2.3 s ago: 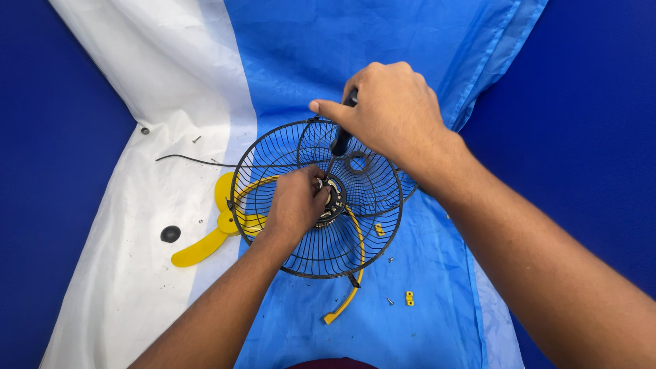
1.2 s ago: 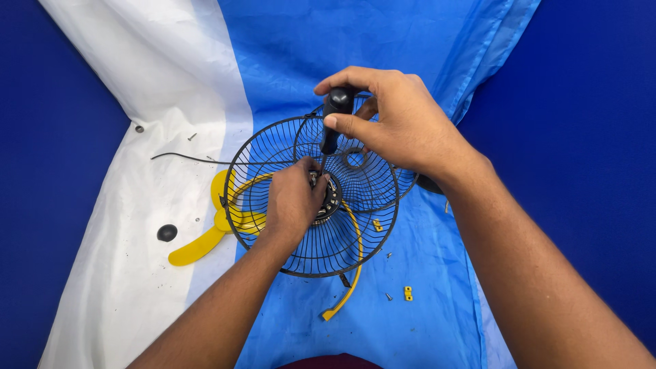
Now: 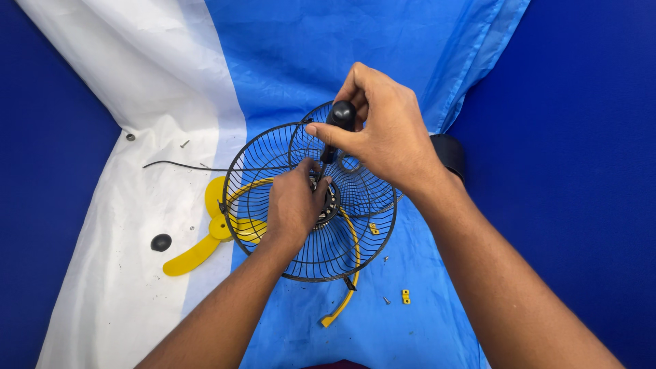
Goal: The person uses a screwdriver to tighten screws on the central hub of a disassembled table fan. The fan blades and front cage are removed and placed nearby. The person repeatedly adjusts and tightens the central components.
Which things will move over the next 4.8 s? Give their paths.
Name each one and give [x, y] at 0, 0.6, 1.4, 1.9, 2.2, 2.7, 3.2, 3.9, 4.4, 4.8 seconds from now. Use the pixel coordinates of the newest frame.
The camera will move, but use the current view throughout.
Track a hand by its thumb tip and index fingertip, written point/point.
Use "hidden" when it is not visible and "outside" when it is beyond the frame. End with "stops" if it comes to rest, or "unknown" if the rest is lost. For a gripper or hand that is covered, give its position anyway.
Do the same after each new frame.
black-handled screwdriver: [334, 140] [332, 143] [327, 138] [323, 141] [334, 138] [326, 138] [314, 142] [318, 139] [322, 142] [316, 143]
right hand: [310, 129]/[344, 108] [331, 143]/[315, 102] [319, 128]/[338, 94] [326, 138]/[307, 102] [307, 122]/[358, 100] [322, 134]/[327, 91] [321, 137]/[295, 99] [315, 134]/[297, 94] [307, 139]/[336, 101] [319, 144]/[290, 102]

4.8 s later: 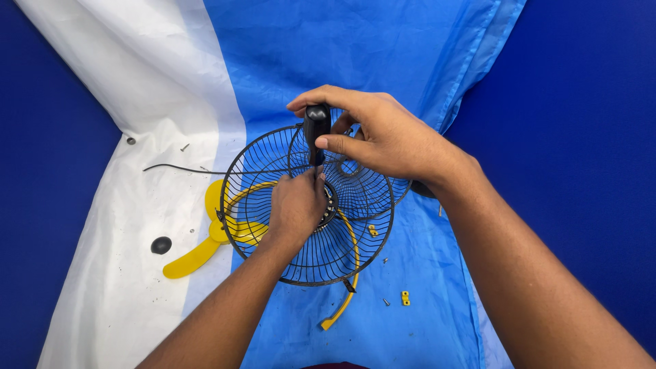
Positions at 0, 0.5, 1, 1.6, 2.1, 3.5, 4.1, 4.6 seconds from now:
right hand: [320, 146]/[292, 104] [309, 141]/[333, 103] [317, 144]/[332, 109] [326, 144]/[304, 103] [311, 145]/[314, 93] [308, 143]/[320, 106] [306, 142]/[316, 104] [300, 134]/[335, 102]

